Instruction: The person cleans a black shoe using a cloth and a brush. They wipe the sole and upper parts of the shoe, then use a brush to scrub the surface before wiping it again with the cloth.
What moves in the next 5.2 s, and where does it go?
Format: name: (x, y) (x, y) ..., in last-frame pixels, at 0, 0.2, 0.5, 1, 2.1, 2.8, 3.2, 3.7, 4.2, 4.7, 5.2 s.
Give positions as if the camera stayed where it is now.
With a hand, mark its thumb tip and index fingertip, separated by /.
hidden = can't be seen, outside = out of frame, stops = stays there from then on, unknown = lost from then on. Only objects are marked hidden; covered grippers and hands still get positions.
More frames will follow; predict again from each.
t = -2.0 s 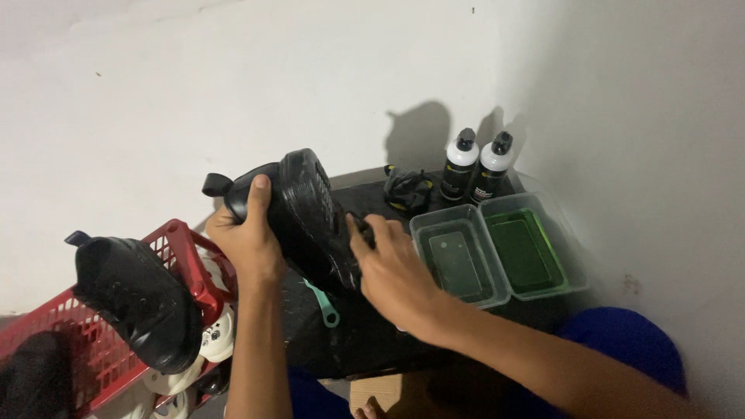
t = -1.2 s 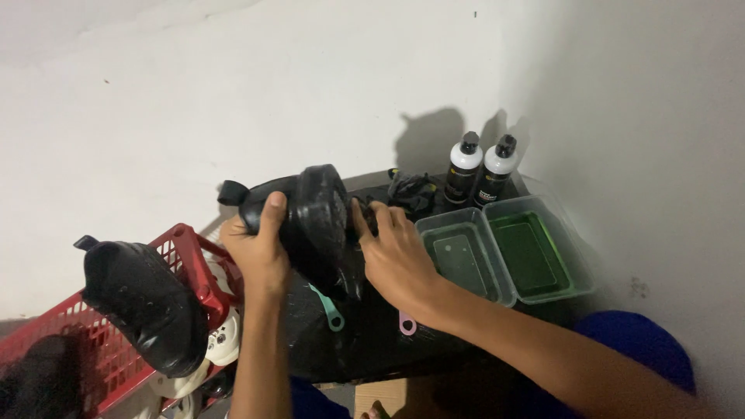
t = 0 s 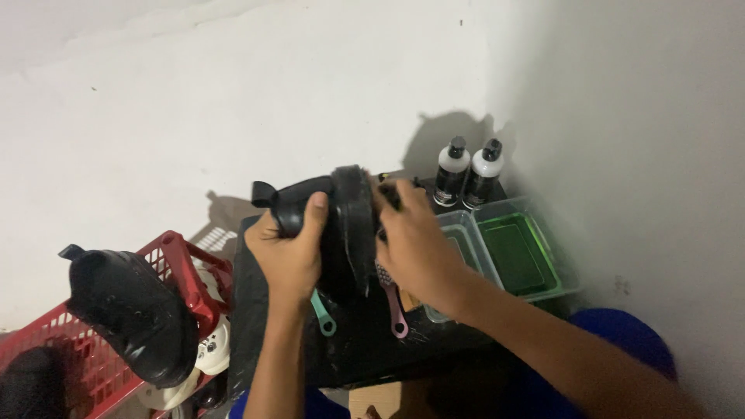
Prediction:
black leather lace-up shoe: (334, 227) (331, 227) (321, 227) (306, 226) (283, 236) (279, 234) (309, 229) (296, 227) (280, 236) (288, 240) (292, 253)
dark grey and yellow cloth: (388, 198) (388, 199) (371, 220) (355, 226) (342, 228) (351, 241) (340, 189) (354, 232) (352, 259) (342, 247) (342, 247)
grey and yellow microfiber cloth: (405, 183) (405, 183) (405, 183) (405, 183) (405, 183) (405, 183) (405, 183) (405, 183) (405, 183) (405, 183) (365, 199)
left hand: (324, 198)/(317, 232) (315, 196)/(312, 235) (307, 193)/(307, 231) (284, 188)/(287, 224) (243, 191)/(249, 219) (234, 193)/(245, 218) (283, 194)/(285, 225) (265, 184)/(270, 220) (232, 183)/(245, 215) (237, 198)/(249, 232) (229, 205)/(254, 220)
right hand: (377, 237)/(368, 209) (379, 239)/(369, 207) (360, 251)/(355, 226) (355, 255)/(340, 221) (347, 260)/(333, 233) (356, 263)/(350, 241) (358, 221)/(330, 164) (360, 265)/(344, 230) (367, 277)/(358, 261) (362, 219)/(364, 184) (391, 203)/(376, 178)

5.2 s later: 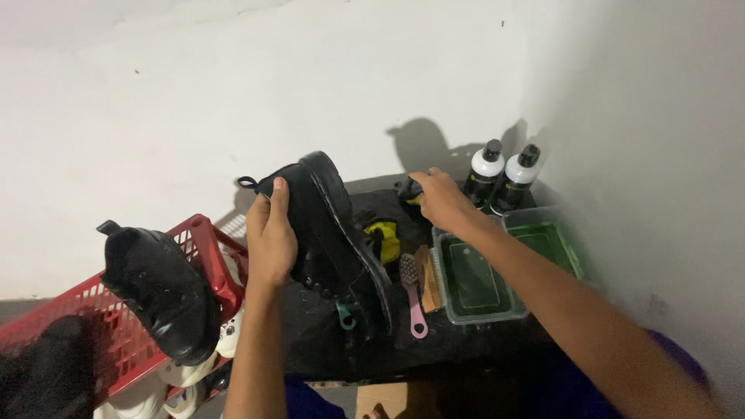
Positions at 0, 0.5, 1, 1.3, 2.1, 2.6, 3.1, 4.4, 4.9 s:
black leather lace-up shoe: (329, 242) (349, 286) (352, 301) (346, 308) (345, 310) (345, 317) (344, 302) (338, 284) (340, 283)
grey and yellow microfiber cloth: (417, 193) (421, 204) (385, 200) (364, 230) (339, 243) (321, 292) (355, 217) (343, 252) (357, 231)
left hand: (274, 190)/(295, 207) (340, 195)/(345, 233) (329, 191)/(360, 216) (328, 185)/(373, 218) (298, 196)/(372, 215) (283, 197)/(375, 224) (294, 191)/(382, 218) (320, 193)/(310, 204) (316, 183)/(310, 199)
right hand: (425, 201)/(412, 175) (446, 190)/(423, 185) (390, 213)/(391, 175) (366, 238)/(361, 202) (349, 281)/(345, 254) (342, 309)/(322, 315) (372, 235)/(362, 203) (371, 270)/(347, 241) (373, 241)/(368, 211)

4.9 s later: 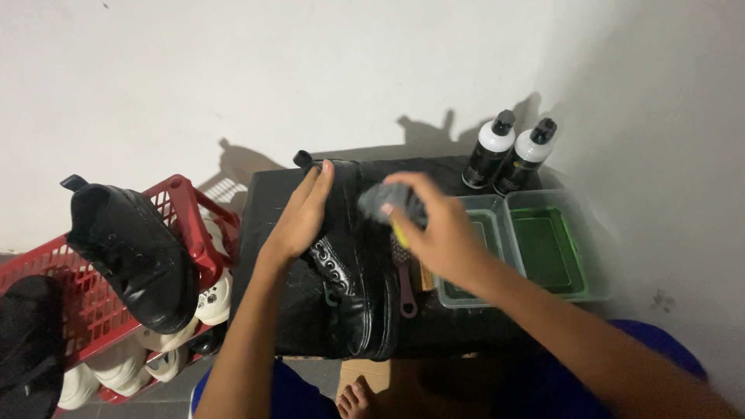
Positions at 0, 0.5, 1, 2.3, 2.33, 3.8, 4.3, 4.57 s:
black leather lace-up shoe: (352, 262) (352, 260) (353, 256) (351, 232) (350, 231) (334, 253) stops
grey and yellow microfiber cloth: (392, 208) (371, 250) (401, 262) (430, 166) (424, 170) (393, 193) (397, 196) (382, 227)
left hand: (333, 148)/(320, 167) (348, 153)/(322, 168) (351, 182)/(316, 173) (257, 217)/(279, 215) (263, 217)/(285, 217) (333, 249)/(296, 264) (345, 236)/(332, 248) (322, 251)/(307, 264)
right hand: (391, 218)/(387, 184) (381, 275)/(363, 244) (396, 265)/(382, 256) (420, 173)/(419, 148) (417, 179)/(414, 151) (401, 220)/(380, 186) (411, 229)/(381, 194) (398, 260)/(366, 235)

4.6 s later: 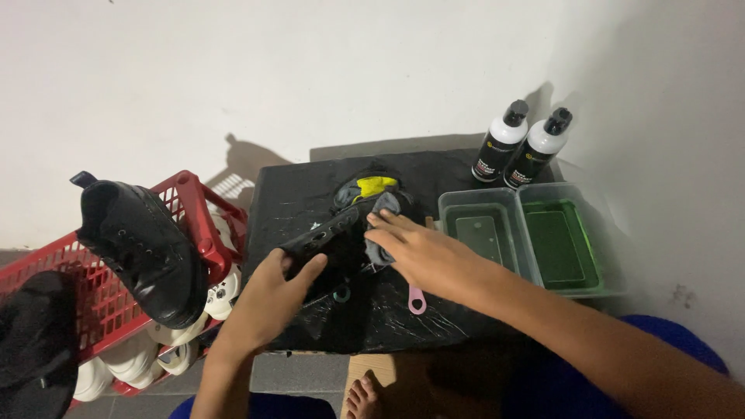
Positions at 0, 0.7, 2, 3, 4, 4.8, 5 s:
black leather lace-up shoe: (335, 250) (346, 249) (355, 218) (318, 168) (353, 169) (383, 181) (355, 165)
grey and yellow microfiber cloth: (384, 229) (393, 214) (421, 156) (365, 305) (374, 224) (421, 157) (378, 224)
left hand: (323, 254)/(308, 267) (335, 254)/(306, 304) (323, 220)/(327, 221) (290, 176)/(318, 160) (316, 180)/(359, 177) (343, 165)/(400, 173) (319, 173)/(374, 177)
right hand: (400, 263)/(369, 237) (409, 244)/(376, 213) (441, 175)/(424, 130) (397, 327)/(337, 304) (389, 260)/(349, 236) (428, 190)/(398, 142) (389, 254)/(350, 227)

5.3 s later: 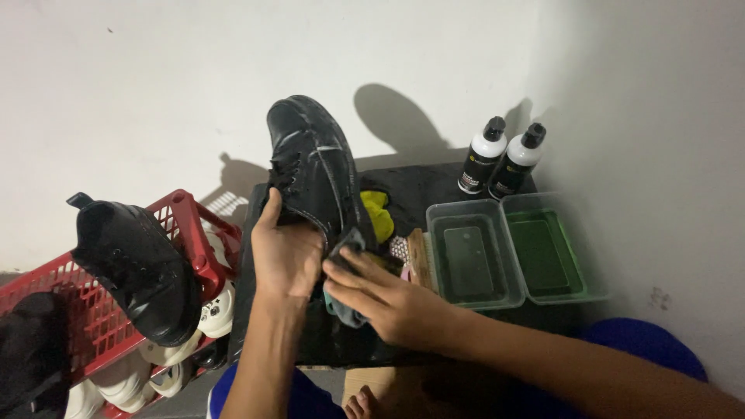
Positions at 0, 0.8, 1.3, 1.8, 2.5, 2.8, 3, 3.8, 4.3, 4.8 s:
black leather lace-up shoe: (314, 180) (355, 204) (356, 203) (358, 215) (365, 216) (372, 211) (368, 209) (364, 200) (359, 207) (354, 216)
grey and yellow microfiber cloth: (348, 285) (435, 144) (389, 203) (445, 154) (441, 164) (444, 157) (442, 157) (428, 156) (434, 162) (414, 180)
left hand: (274, 187)/(321, 167) (340, 223)/(337, 239) (337, 216)/(333, 232) (333, 199)/(335, 241) (345, 203)/(344, 244) (360, 220)/(331, 268) (359, 217)/(339, 265) (352, 206)/(349, 238) (361, 209)/(363, 231) (370, 208)/(362, 261)
right hand: (357, 302)/(330, 284) (434, 168)/(424, 124) (387, 234)/(363, 192) (442, 160)/(441, 121) (416, 184)/(440, 142) (436, 168)/(440, 123) (436, 169)/(441, 123) (403, 188)/(405, 144) (415, 184)/(427, 143) (402, 190)/(395, 158)

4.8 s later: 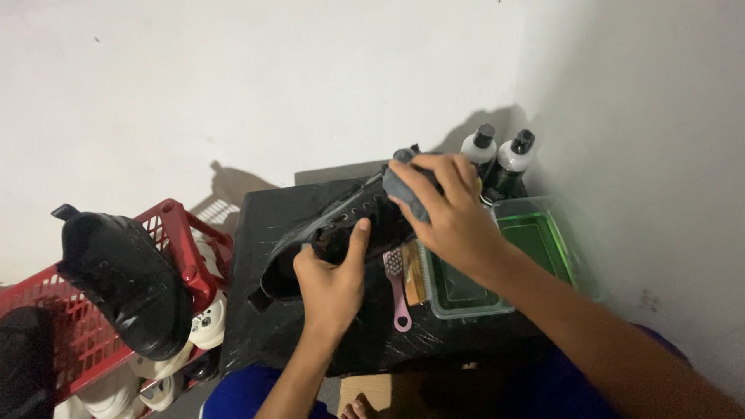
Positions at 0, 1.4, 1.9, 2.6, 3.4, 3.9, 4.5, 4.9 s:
black leather lace-up shoe: (349, 223) (339, 219) (347, 222) (343, 214) (340, 214) (343, 191) (364, 191) (368, 196)
grey and yellow microfiber cloth: (407, 186) (393, 190) (407, 180) (399, 186) (399, 191) (386, 207) (381, 236) (377, 250)
left hand: (365, 215)/(358, 268) (331, 215)/(335, 260) (351, 218)/(350, 266) (339, 213)/(349, 251) (328, 214)/(331, 234) (300, 198)/(309, 214) (323, 198)/(335, 199) (329, 201)/(338, 210)
right hand: (396, 197)/(389, 165) (402, 223)/(377, 217) (412, 196)/(390, 175) (405, 209)/(380, 201) (402, 212)/(375, 208) (390, 226)/(359, 212) (381, 246)/(365, 218) (378, 258)/(357, 236)

